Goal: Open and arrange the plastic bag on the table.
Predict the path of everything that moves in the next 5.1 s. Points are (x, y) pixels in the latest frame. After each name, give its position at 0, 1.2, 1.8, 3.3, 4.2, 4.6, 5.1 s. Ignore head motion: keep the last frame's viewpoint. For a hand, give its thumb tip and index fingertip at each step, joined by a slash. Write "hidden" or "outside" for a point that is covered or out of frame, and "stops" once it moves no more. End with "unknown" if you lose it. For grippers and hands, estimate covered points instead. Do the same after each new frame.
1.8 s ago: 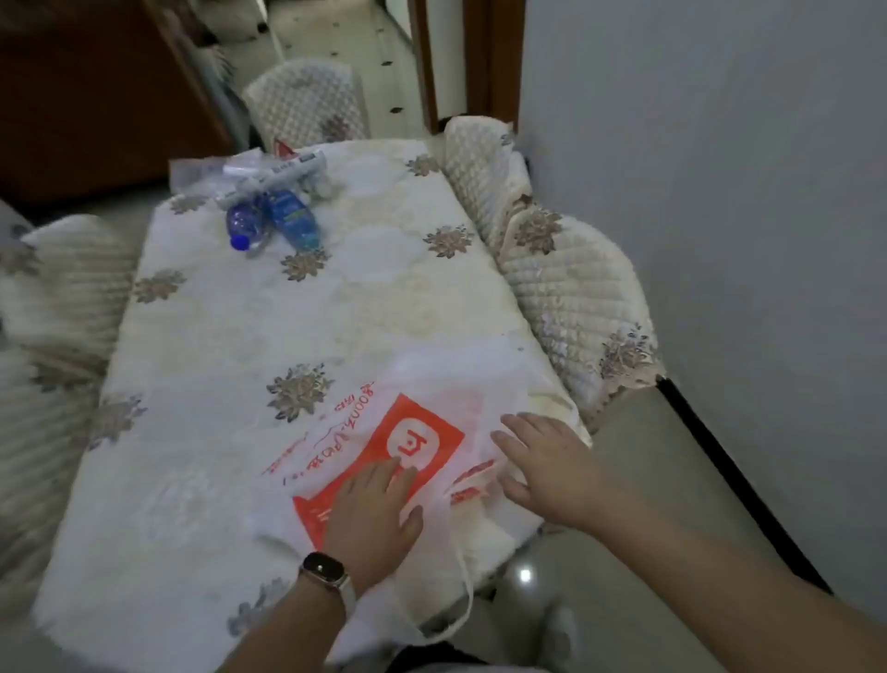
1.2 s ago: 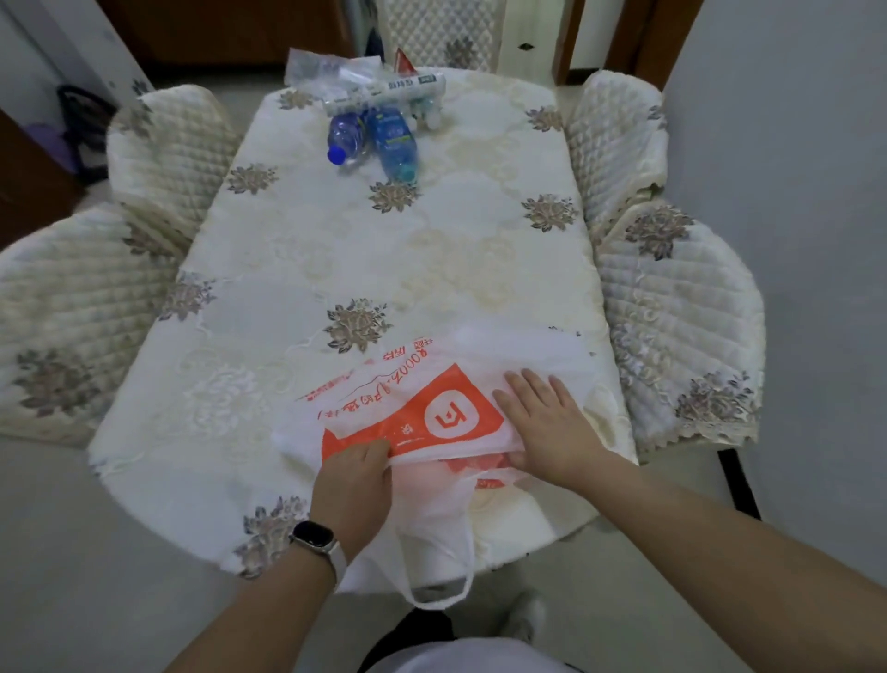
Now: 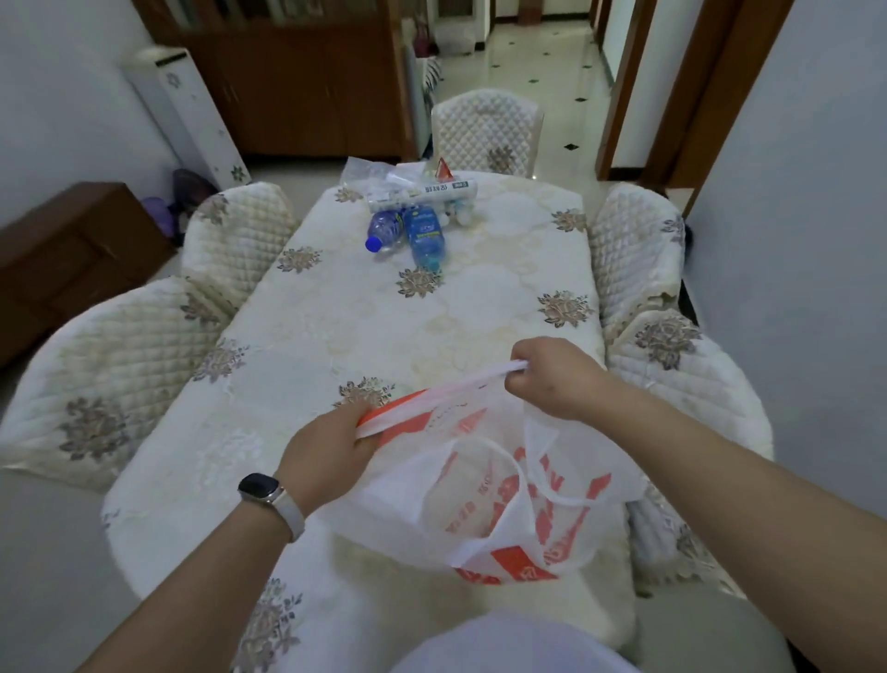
white plastic bag with red print: (478, 472) (407, 503) (434, 518) (426, 505) (479, 490) (481, 488) (475, 508)
left hand: (380, 428)/(376, 422) (360, 387)/(363, 403) (351, 426)/(350, 376) (380, 456)/(379, 401) (380, 436)/(371, 395) (500, 541)/(522, 526) (485, 531)/(500, 478)
right hand: (518, 373)/(526, 379) (426, 517)/(411, 466) (472, 526)/(461, 492) (402, 535)/(418, 511) (569, 571)/(558, 561) (551, 566)/(544, 566) (599, 600)/(589, 602)

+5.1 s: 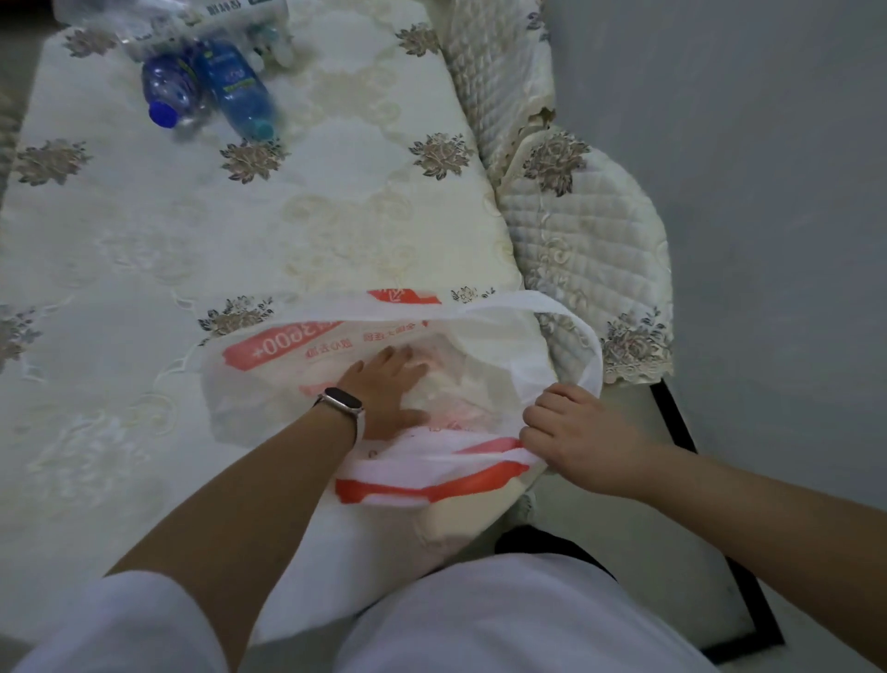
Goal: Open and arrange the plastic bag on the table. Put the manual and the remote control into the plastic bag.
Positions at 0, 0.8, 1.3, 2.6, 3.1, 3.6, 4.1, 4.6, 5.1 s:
white plastic bag with red print: (409, 395) (363, 368) stops
left hand: (427, 412)/(426, 357) (384, 431)/(383, 385) (322, 472)/(312, 420) outside outside outside outside outside outside
right hand: (550, 432)/(542, 437) (468, 483)/(456, 430) (406, 479)/(405, 425) outside outside outside outside outside outside

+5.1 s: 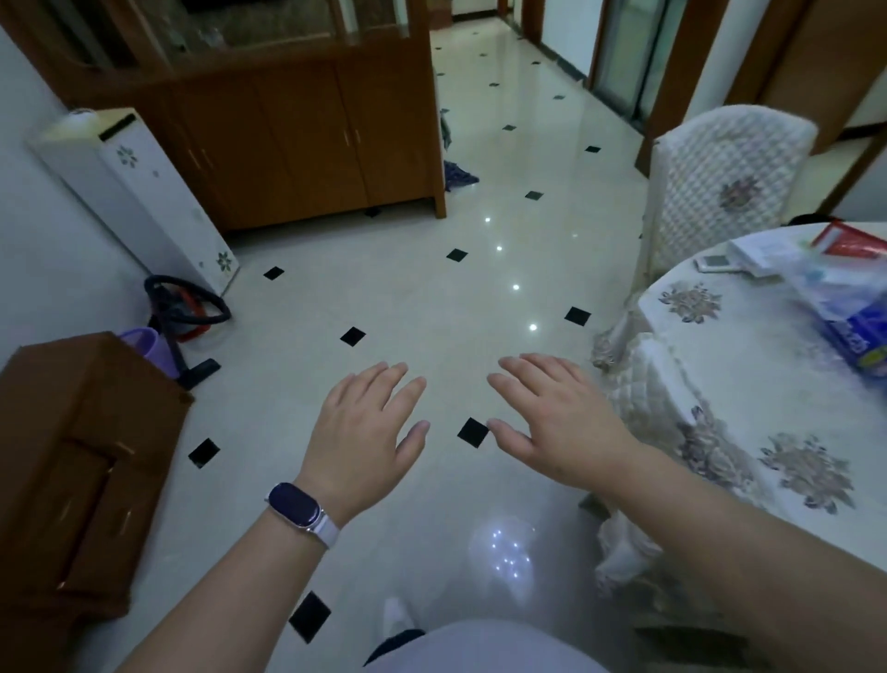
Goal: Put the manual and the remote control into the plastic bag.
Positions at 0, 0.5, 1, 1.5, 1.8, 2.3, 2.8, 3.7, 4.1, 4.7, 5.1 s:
white earbuds manual: (769, 251) (769, 251) (769, 251) (769, 251) (769, 251) (769, 251) (766, 250) (794, 222) (776, 218) (664, 232) (507, 261)
white remote control: (718, 262) (718, 262) (718, 262) (718, 262) (718, 262) (718, 262) (724, 263) (746, 268) (727, 236) (600, 225) (451, 257)
left hand: (417, 421)/(412, 384) (432, 255)/(437, 236) (528, 194)/(537, 186) (657, 183)/(675, 171) (704, 191)/(719, 192) (745, 203)/(764, 213) (753, 239)/(780, 246) (795, 212)/(806, 211) (775, 206)/(791, 208) (670, 218)/(686, 220) (514, 243)/(527, 252)
right hand: (496, 420)/(503, 384) (484, 261)/(500, 246) (570, 216)/(590, 214) (693, 202)/(715, 206) (724, 212)/(746, 228) (735, 226)/(748, 245) (725, 240)/(731, 267) (732, 252)/(735, 263) (719, 216)/(729, 229) (607, 209)/(602, 212) (459, 239)/(451, 246)

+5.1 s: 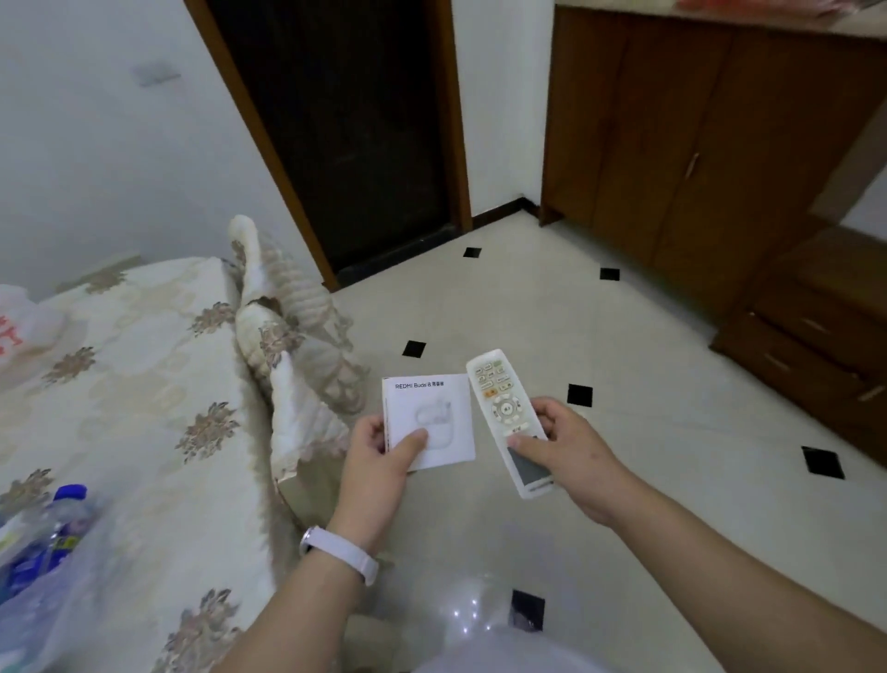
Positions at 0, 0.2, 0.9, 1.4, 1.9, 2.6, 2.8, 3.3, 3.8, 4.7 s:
white earbuds manual: (430, 419) (484, 380) (497, 250) (468, 186) (445, 137) (349, 137) (316, 131) (267, 132) (214, 134) (53, 205)
white remote control: (510, 422) (569, 386) (562, 253) (531, 176) (494, 119) (381, 111) (346, 101) (286, 107) (228, 124) (70, 184)
left hand: (421, 432)/(403, 422) (477, 388)/(460, 377) (488, 251)/(479, 247) (462, 185)/(454, 183) (441, 133)/(433, 134) (345, 135)/(339, 135) (313, 130)/(307, 130) (267, 125)/(260, 134) (214, 122)/(208, 137) (51, 199)/(43, 204)
right hand: (508, 441)/(510, 414) (563, 403)/(570, 377) (549, 254)/(557, 240) (521, 175)/(526, 164) (492, 116)/(491, 105) (377, 109)/(374, 97) (342, 102)/(338, 88) (286, 105)/(278, 95) (229, 118)/(219, 114) (70, 176)/(54, 176)

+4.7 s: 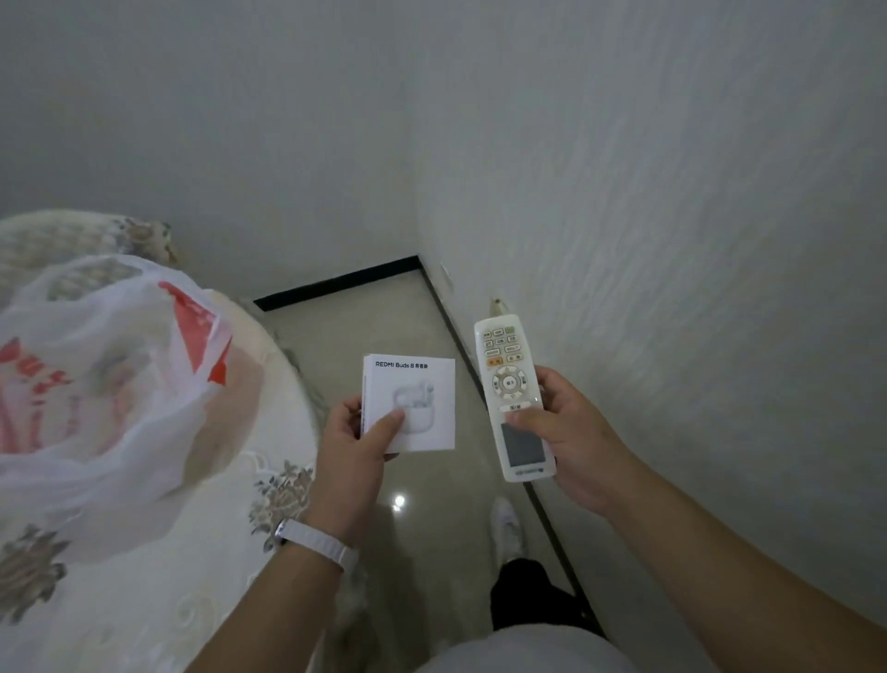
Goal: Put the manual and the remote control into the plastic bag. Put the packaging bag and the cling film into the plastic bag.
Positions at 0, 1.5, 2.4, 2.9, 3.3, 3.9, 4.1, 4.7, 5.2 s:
white earbuds manual: (409, 402) (101, 396) (109, 432) (106, 442) (106, 442) hidden hidden hidden hidden
white remote control: (514, 397) (97, 332) (101, 394) (129, 386) (129, 386) hidden hidden hidden hidden
left hand: (397, 413)/(383, 399) (103, 392)/(83, 407) (131, 388)/(97, 427) (135, 412)/(97, 447) outside outside outside unknown
right hand: (504, 417)/(502, 374) (112, 315)/(96, 319) (137, 368)/(114, 379) (128, 400)/(111, 418) (223, 625)/(180, 651) outside outside unknown

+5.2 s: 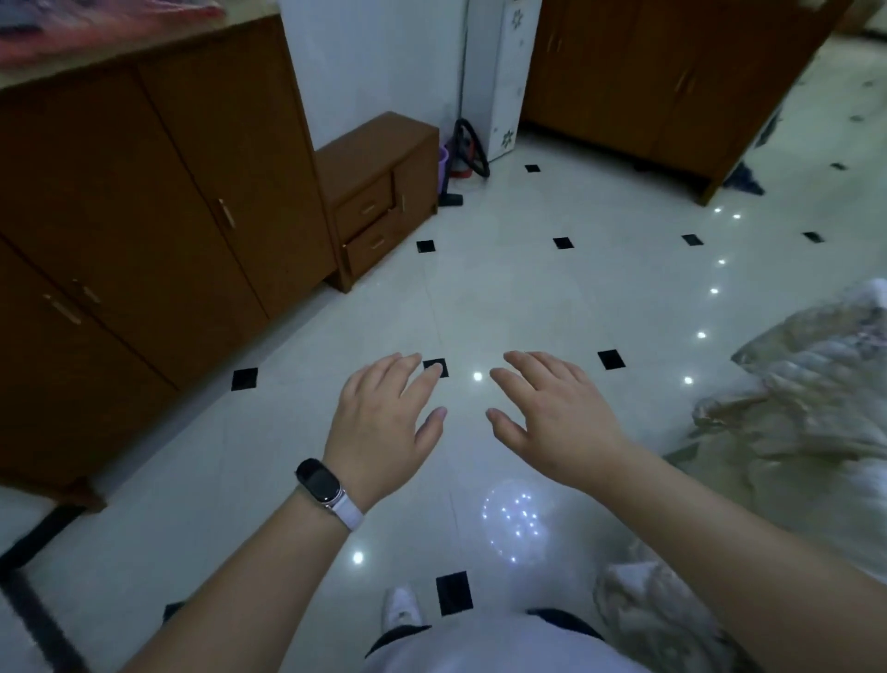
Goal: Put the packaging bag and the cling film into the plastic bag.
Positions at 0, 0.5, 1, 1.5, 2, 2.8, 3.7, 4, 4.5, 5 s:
left hand: (434, 409)/(428, 373) (510, 289)/(510, 267) (633, 183)/(633, 170) (672, 139)/(679, 131) (735, 118)/(746, 117) outside outside outside outside outside
right hand: (497, 410)/(506, 379) (558, 304)/(571, 294) (683, 196)/(693, 199) (711, 151)/(726, 158) (774, 135)/(795, 144) outside outside outside outside outside

